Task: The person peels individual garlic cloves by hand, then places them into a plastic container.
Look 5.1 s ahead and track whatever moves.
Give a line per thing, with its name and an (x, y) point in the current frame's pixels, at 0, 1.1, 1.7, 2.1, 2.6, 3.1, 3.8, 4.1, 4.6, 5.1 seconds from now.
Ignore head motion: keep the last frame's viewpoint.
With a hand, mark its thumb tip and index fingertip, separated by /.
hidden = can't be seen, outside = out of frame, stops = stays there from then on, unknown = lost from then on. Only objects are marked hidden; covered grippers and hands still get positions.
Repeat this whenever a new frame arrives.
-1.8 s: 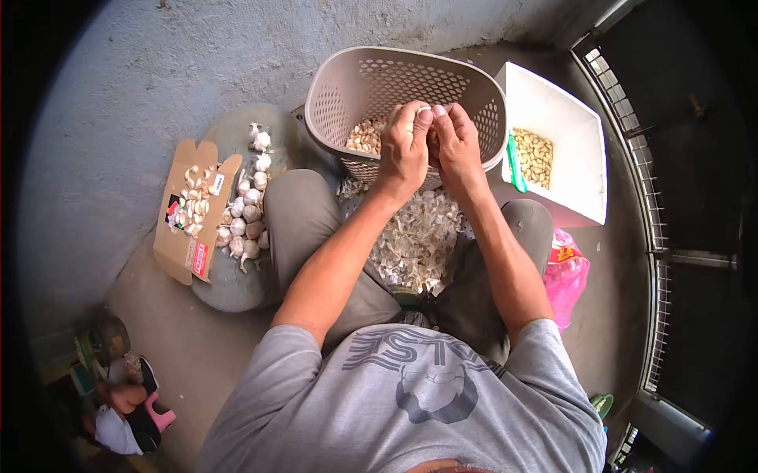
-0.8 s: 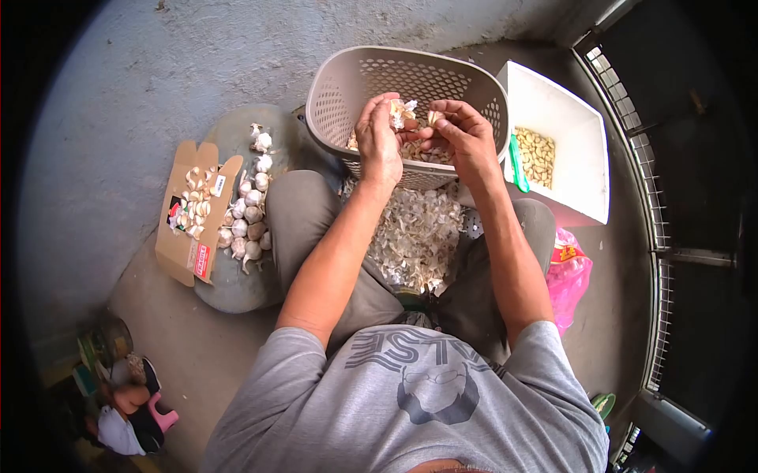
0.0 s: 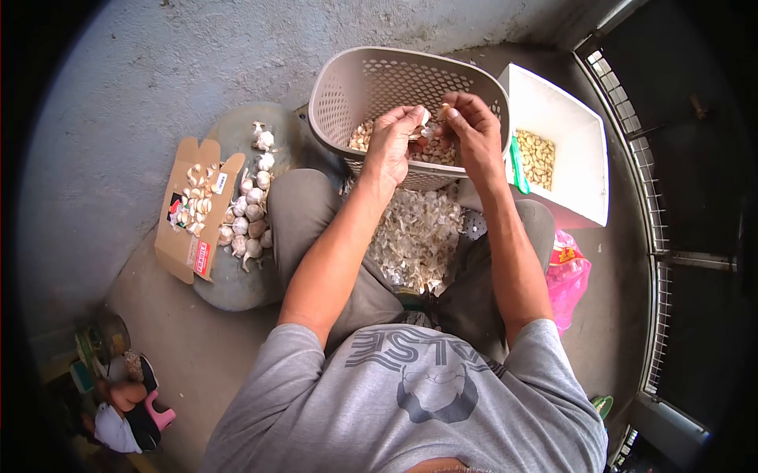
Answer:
piece of garlic: (423, 121) (416, 134) (421, 131) (435, 117) (434, 127) (421, 128) (427, 123) (424, 116) (448, 129) (433, 139)
left hand: (416, 106)/(424, 115) (408, 107)/(416, 120) (409, 103)/(422, 109) (431, 115)/(439, 128) (428, 117)/(431, 131) (411, 106)/(421, 117) (415, 103)/(432, 119) (415, 100)/(426, 120) (443, 118)/(444, 132) (427, 127)/(436, 135)
right hand: (446, 111)/(445, 101) (444, 118)/(444, 110) (426, 133)/(424, 117) (436, 121)/(438, 126) (435, 128)/(438, 136) (435, 128)/(426, 131) (444, 134)/(436, 135) (429, 188)/(424, 181) (439, 137)/(448, 131) (430, 154)/(439, 142)

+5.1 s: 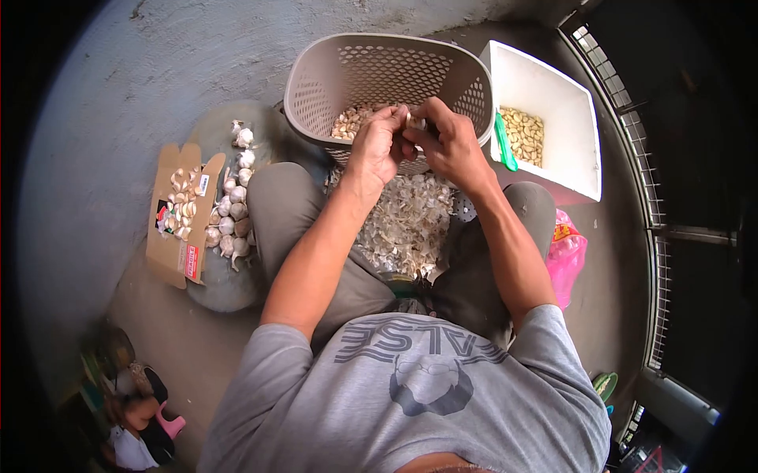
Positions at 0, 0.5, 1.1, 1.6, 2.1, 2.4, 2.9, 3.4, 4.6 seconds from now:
piece of garlic: (410, 119) (417, 123) (414, 112) (410, 112) (424, 115) (413, 107) (398, 105) (410, 114) (422, 114)
left hand: (403, 107)/(413, 116) (416, 106)/(417, 123) (407, 98)/(420, 115) (403, 101)/(410, 118) (419, 106)/(420, 115) (415, 103)/(416, 114) (394, 98)/(402, 104) (405, 105)/(411, 104) (416, 109)/(420, 103)
right hand: (407, 135)/(415, 122) (444, 100)/(432, 96) (410, 116)/(413, 111) (410, 114)/(416, 105) (411, 125)/(421, 107) (416, 101)/(413, 106) (402, 103)/(405, 98) (413, 103)/(412, 107) (430, 111)/(431, 116)

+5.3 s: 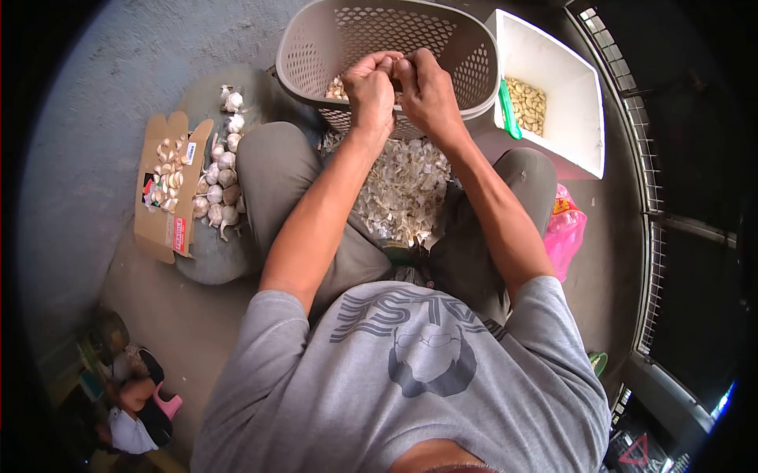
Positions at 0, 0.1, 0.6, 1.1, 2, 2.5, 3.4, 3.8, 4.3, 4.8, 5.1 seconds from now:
piece of garlic: (396, 66) (397, 63) (400, 60) (410, 50) (419, 59) (425, 60) (425, 64) (438, 74) (429, 81) (428, 74) (423, 79)
left hand: (390, 58)/(400, 55) (390, 54)/(401, 53) (390, 51)/(397, 50) (409, 51)/(409, 40) (407, 56)/(398, 58) (412, 59)/(408, 69) (418, 63)/(419, 72) (434, 90)/(429, 86) (424, 81)/(421, 82) (422, 73)/(421, 82) (411, 70)/(411, 79)
right hand: (399, 61)/(410, 70) (404, 57)/(407, 66) (434, 58)/(415, 56) (438, 55)/(423, 50) (414, 62)/(421, 60) (434, 56)/(423, 57) (428, 61)/(423, 61) (442, 62)/(431, 64) (430, 77)/(428, 78) (436, 68)/(430, 70) (430, 68)/(428, 77)

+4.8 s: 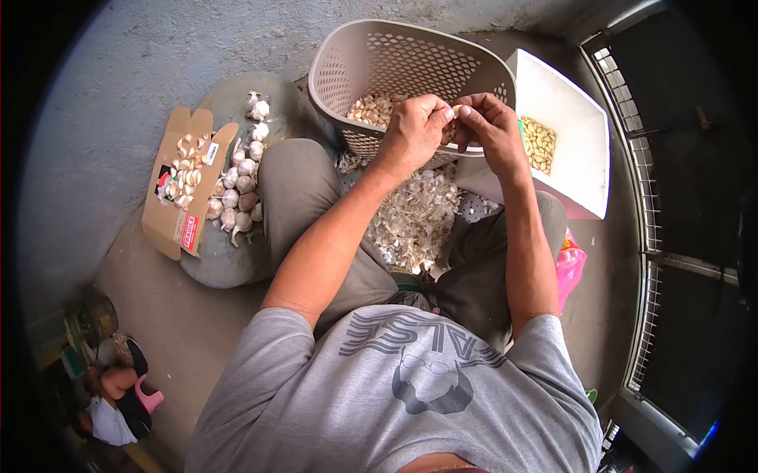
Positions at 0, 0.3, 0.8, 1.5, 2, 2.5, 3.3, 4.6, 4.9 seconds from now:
piece of garlic: (456, 111) (451, 115) (459, 111) (456, 117) (456, 117) (457, 119) (452, 118) (444, 121) (437, 119)
left hand: (451, 110)/(449, 118) (441, 105)/(439, 114) (452, 113)/(449, 116) (450, 115)/(444, 119) (449, 118)/(444, 123) (446, 115)/(443, 117) (445, 105)/(442, 111) (440, 102)/(438, 111) (431, 100)/(438, 111)
right hand: (464, 106)/(458, 107) (459, 106)/(456, 114) (469, 103)/(467, 112) (462, 107)/(461, 115) (462, 109)/(462, 115) (467, 111)/(464, 117) (453, 117)/(456, 111) (448, 122)/(446, 117) (441, 123)/(439, 114)

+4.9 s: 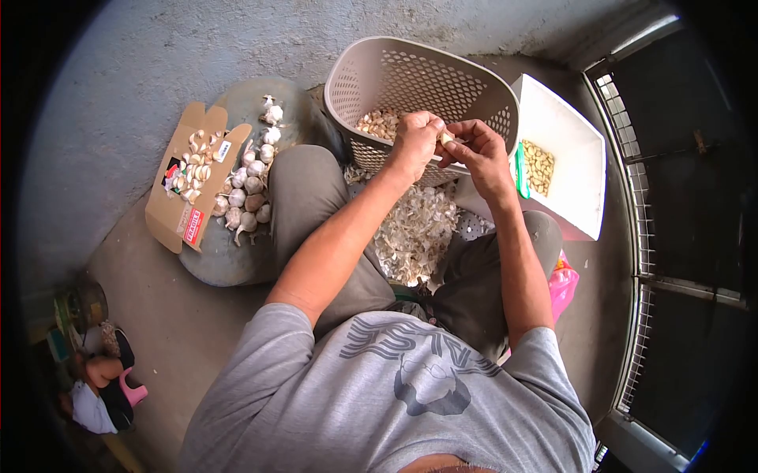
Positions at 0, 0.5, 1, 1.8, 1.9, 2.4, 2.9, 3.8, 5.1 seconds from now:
piece of garlic: (445, 137) (438, 135) (452, 132) (463, 136) (478, 130) (501, 125) (466, 140) (465, 141) (470, 132)
left hand: (441, 119)/(446, 130) (437, 124)/(443, 126) (446, 119)/(449, 125) (449, 126)/(455, 134) (452, 130)/(455, 137) (463, 200)/(457, 200) (464, 130)/(461, 140) (459, 128)/(459, 137) (444, 195)/(446, 192)
right hand: (449, 140)/(448, 132) (446, 141)/(442, 132) (460, 130)/(456, 127) (461, 136)/(462, 129) (475, 129)/(474, 124) (503, 128)/(499, 120) (463, 142)/(463, 133) stops

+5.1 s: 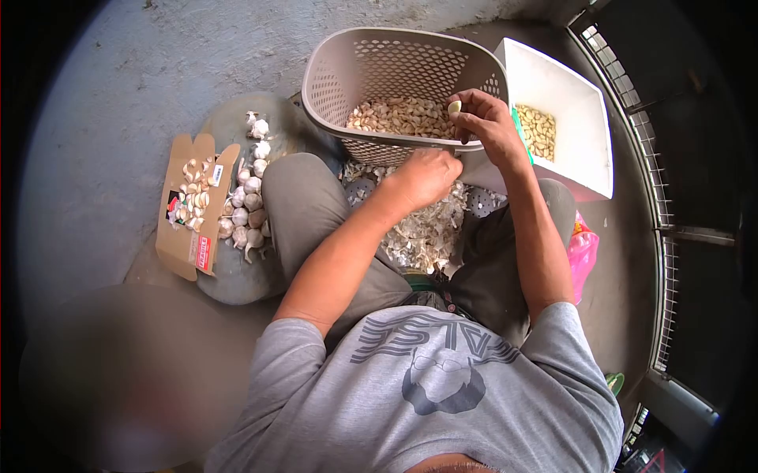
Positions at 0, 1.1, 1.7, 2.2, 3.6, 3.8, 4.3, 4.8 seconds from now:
left hand: (442, 178)/(443, 173) (574, 399)/(586, 390) (571, 457)/(578, 456) outside outside outside (498, 347)/(495, 339) (477, 327)/(478, 321)
right hand: (454, 115)/(450, 106) (613, 42)/(600, 28) unknown

